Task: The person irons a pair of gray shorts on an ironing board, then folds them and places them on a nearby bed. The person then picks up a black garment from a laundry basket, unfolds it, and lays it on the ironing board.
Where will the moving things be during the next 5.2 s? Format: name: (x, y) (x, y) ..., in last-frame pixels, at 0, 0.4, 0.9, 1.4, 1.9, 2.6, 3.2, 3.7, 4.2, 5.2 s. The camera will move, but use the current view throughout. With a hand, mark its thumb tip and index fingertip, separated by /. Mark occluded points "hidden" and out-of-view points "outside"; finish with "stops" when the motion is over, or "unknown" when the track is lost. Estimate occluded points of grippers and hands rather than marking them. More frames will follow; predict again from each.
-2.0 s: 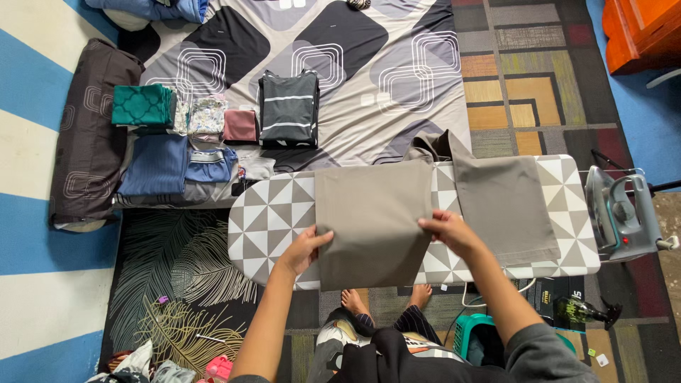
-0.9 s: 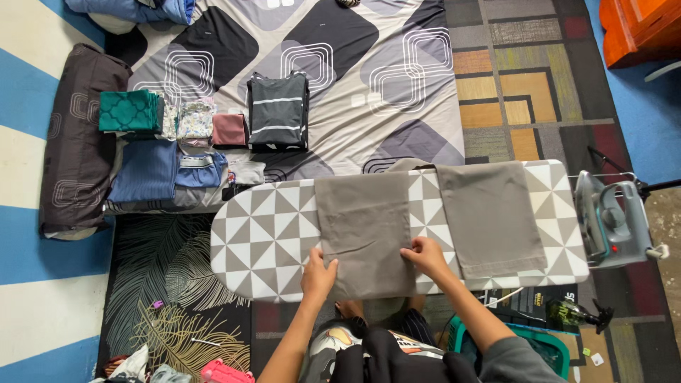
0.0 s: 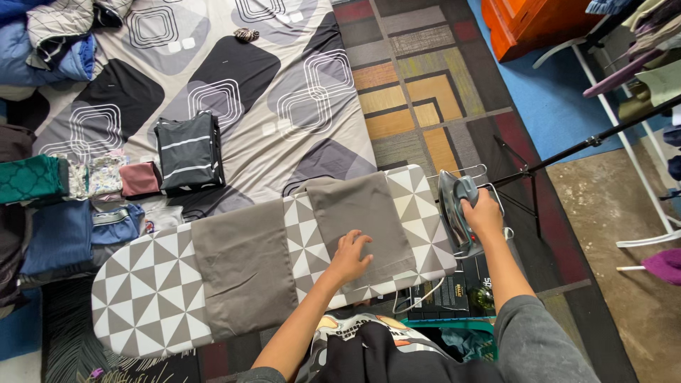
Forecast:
gray and teal clothes iron: (460, 211) (469, 217) (311, 282) (272, 257) (263, 286) (258, 293) (238, 273) (211, 263) (226, 294) (223, 305)
left hand: (370, 259)/(369, 242) (362, 257)/(361, 241) (276, 277)/(270, 260) (247, 295)/(230, 274) (244, 295)/(229, 272) (246, 293)/(231, 271) (175, 318)/(143, 335) (179, 310)/(165, 331) stops
right hand: (463, 200)/(478, 192) (464, 207)/(482, 203) (316, 270)/(330, 258) (281, 243)/(294, 233) (281, 280)/(292, 272) (278, 292)/(285, 279) (253, 266)/(260, 254) (221, 248)/(228, 238) (241, 285)/(246, 270) (234, 294)/(232, 287)

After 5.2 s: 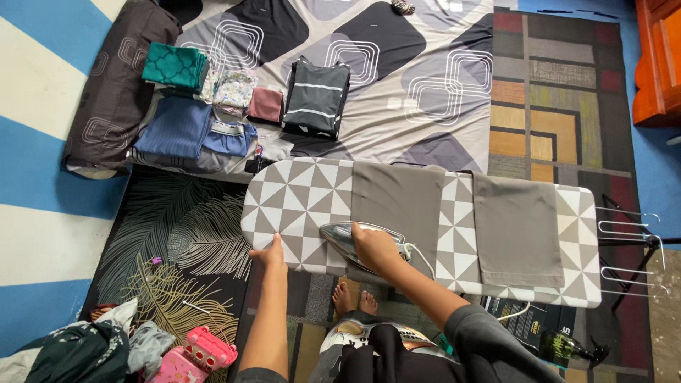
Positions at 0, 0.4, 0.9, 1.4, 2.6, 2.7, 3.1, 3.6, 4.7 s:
gray and teal clothes iron: (362, 245) (418, 245) (401, 207) (374, 191) (363, 238) (383, 251) (400, 264) (415, 274) (486, 249)
left hand: (278, 234)/(254, 248) (310, 237)/(285, 220) (366, 255)/(357, 227) (369, 261)/(357, 227) (302, 257)/(273, 264) (296, 252)/(276, 255) (301, 253)/(285, 257) (300, 257)/(288, 257) (348, 249)/(333, 229)
right hand: (361, 239)/(360, 232) (428, 244)/(435, 235) (409, 197)/(409, 185) (381, 177)/(386, 166) (363, 238)/(355, 226) (384, 256)/(374, 242) (400, 267)/(394, 260) (417, 287)/(407, 271) (498, 236)/(514, 237)

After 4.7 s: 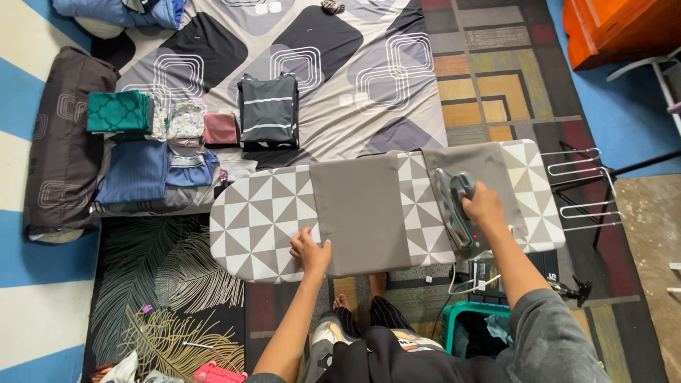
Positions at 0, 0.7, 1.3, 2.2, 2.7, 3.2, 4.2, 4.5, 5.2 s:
gray shorts: (361, 215) (363, 198) (365, 172) (364, 201) (345, 197) stops
gray and teal clothes iron: (459, 211) (470, 201) (470, 201) (457, 213) (389, 210) (386, 217) (377, 198) (381, 208) (372, 209)
left hand: (327, 244)/(308, 230) (334, 237)/(337, 238) (321, 156)/(324, 154) (337, 233)/(321, 216) (341, 245)/(323, 216) stops
right hand: (460, 195)/(474, 191) (396, 218)/(406, 218) (391, 137)/(390, 133) (456, 195)/(469, 195) (393, 198)/(402, 191) (391, 209)/(398, 200) (371, 181)/(383, 174) (379, 196)/(391, 189) (368, 198)/(374, 187)

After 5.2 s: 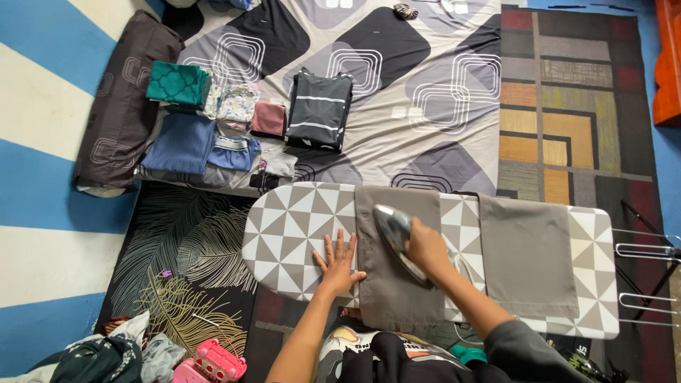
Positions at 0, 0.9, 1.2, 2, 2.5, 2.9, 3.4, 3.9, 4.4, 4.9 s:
gray shorts: (389, 255) (389, 255) (389, 255) (389, 255) (389, 255) (389, 255) (389, 255) (389, 255) (389, 255) (413, 254)
gray and teal clothes iron: (401, 240) (405, 260) (385, 224) (370, 244) (381, 223) (393, 281) (419, 245) (427, 280) (514, 274) (520, 271)
left hand: (366, 276)/(352, 235) (298, 264)/(247, 270) (299, 263)/(248, 267) (300, 260)/(249, 264) (303, 257)/(254, 257) (316, 255)/(311, 229) (321, 256)/(313, 232) (323, 260)/(317, 233) (360, 258)/(351, 245) (369, 243)/(360, 243)
right hand: (405, 237)/(414, 227) (410, 256)/(418, 246) (386, 214)/(397, 210) (369, 238)/(376, 230) (383, 214)/(394, 209) (391, 284)/(400, 273) (423, 241)/(433, 235) (435, 283)/(443, 275) (512, 257)/(529, 244) (431, 241)/(441, 243)

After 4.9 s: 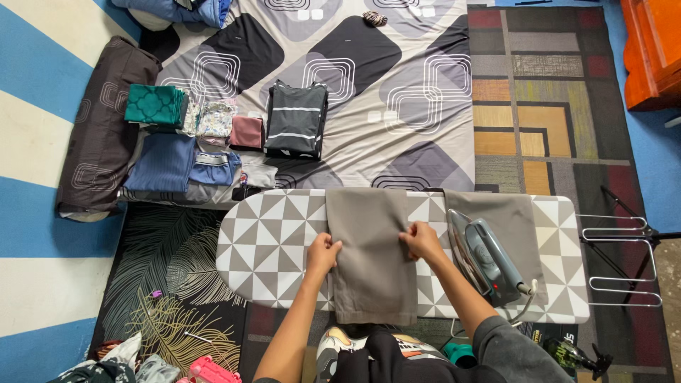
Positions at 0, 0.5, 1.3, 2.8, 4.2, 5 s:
gray shorts: (370, 250) (371, 238) (362, 251) (367, 233) stops
gray and teal clothes iron: (484, 255) (484, 255) (394, 276) (375, 260) (359, 270) (362, 265)
left hand: (341, 244)/(333, 244) (341, 243)/(329, 229) (348, 282)/(334, 268) (326, 311)/(303, 263) (298, 300)/(301, 256) (299, 293)/(300, 258)
right hand: (401, 236)/(411, 237) (450, 224)/(460, 210) (391, 267)/(403, 261) (372, 252)/(381, 242) (360, 261)/(367, 252) (367, 253)/(375, 249)

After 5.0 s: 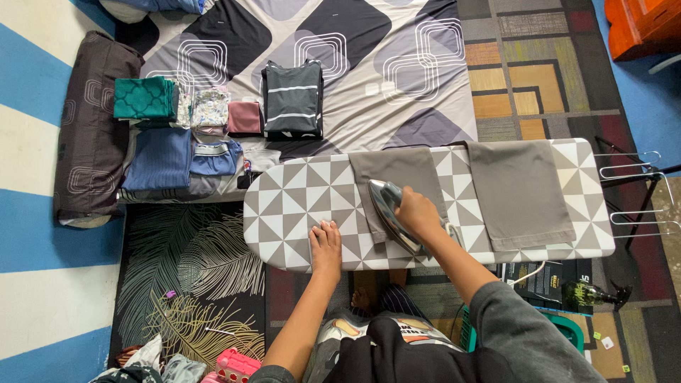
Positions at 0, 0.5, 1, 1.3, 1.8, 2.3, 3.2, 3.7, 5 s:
gray and teal clothes iron: (397, 216) (441, 215) (421, 216) (405, 220) (403, 212) (406, 216) (414, 195) (425, 175) (425, 221)
left hand: (333, 257)/(331, 221) (330, 262)/(330, 220) (333, 257)/(332, 220) (334, 256)/(334, 219) (336, 256)/(334, 218) (335, 257)/(334, 218) (355, 259)/(333, 218) (384, 231)/(347, 216) (361, 225)/(354, 206)
right hand: (400, 204)/(406, 200) (450, 203)/(459, 201) (425, 227)/(417, 217) (405, 221)/(397, 215) (406, 216)/(397, 208) (406, 217)/(401, 210) (409, 193)/(406, 187) (423, 167)/(424, 160) (427, 209)/(427, 202)

